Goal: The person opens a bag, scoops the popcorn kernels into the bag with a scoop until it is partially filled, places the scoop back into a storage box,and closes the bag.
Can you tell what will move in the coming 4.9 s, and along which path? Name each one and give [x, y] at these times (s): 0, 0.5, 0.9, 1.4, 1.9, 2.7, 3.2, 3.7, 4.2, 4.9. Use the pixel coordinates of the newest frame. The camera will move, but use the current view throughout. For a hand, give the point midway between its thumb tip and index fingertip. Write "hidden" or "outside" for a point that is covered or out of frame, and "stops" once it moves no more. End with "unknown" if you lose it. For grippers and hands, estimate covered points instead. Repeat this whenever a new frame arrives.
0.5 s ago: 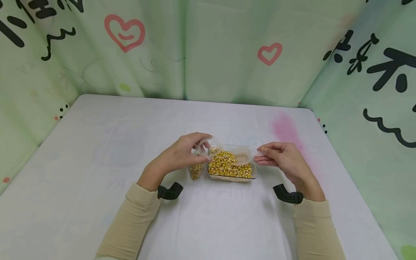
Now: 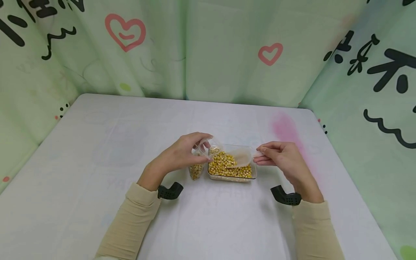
translucent plastic scoop: [239, 157] [236, 158] [236, 160] [235, 160] [236, 160] [238, 159] [239, 159] [241, 158] [244, 156] [249, 153]
right hand: [263, 149] [258, 151] [257, 152] [255, 152] [257, 151] [261, 152] [263, 152] [266, 151] [270, 150] [276, 145]

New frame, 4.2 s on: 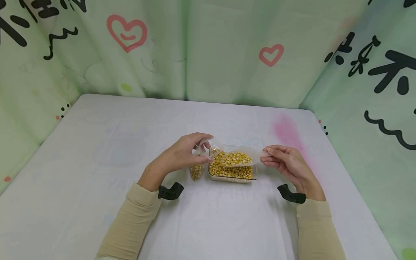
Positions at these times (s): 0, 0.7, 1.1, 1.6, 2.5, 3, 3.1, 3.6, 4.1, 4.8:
translucent plastic scoop: [245, 157] [249, 153] [251, 150] [248, 147] [239, 148] stops
right hand: [270, 150] [277, 146] [280, 144] [279, 142] [271, 142] stops

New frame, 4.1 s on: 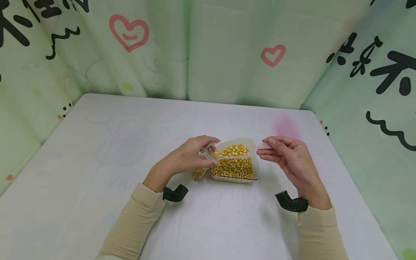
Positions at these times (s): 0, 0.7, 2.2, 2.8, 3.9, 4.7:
translucent plastic scoop: [239, 148] [239, 148] [256, 141] [260, 149] [260, 156] [251, 162]
right hand: [270, 143] [270, 142] [289, 138] [290, 142] [282, 147] [271, 152]

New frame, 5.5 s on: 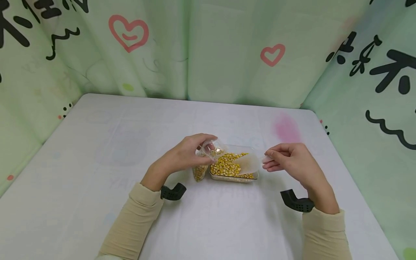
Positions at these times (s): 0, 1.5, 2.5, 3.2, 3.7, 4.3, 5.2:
translucent plastic scoop: [249, 163] [243, 167] [240, 167] [237, 167] [239, 167] [241, 165] [243, 162]
right hand: [269, 154] [264, 163] [261, 163] [258, 163] [260, 160] [264, 158] [267, 158]

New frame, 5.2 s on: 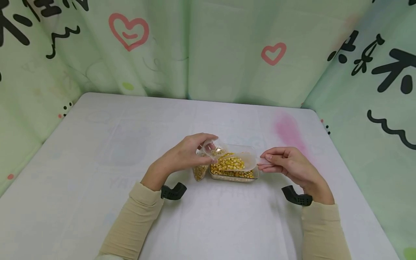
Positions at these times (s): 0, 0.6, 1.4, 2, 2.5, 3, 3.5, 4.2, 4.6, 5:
translucent plastic scoop: [243, 162] [245, 160] [250, 156] [252, 149] [254, 146] [249, 146] [242, 149] stops
right hand: [268, 157] [271, 156] [278, 153] [283, 147] [285, 144] [282, 144] [276, 145] stops

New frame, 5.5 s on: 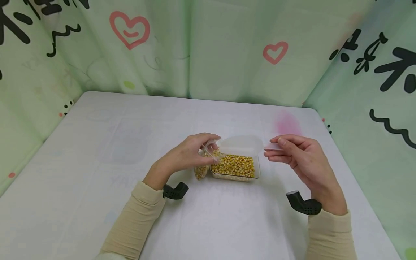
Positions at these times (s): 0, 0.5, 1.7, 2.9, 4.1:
clear plastic zip bag: [205, 160] [205, 158] [201, 147] stops
translucent plastic scoop: [245, 145] [250, 140] [247, 162] [235, 165] [235, 165]
left hand: [224, 150] [222, 148] [213, 136] [218, 136] [207, 129]
right hand: [279, 142] [284, 143] [270, 155] [236, 135] [219, 147]

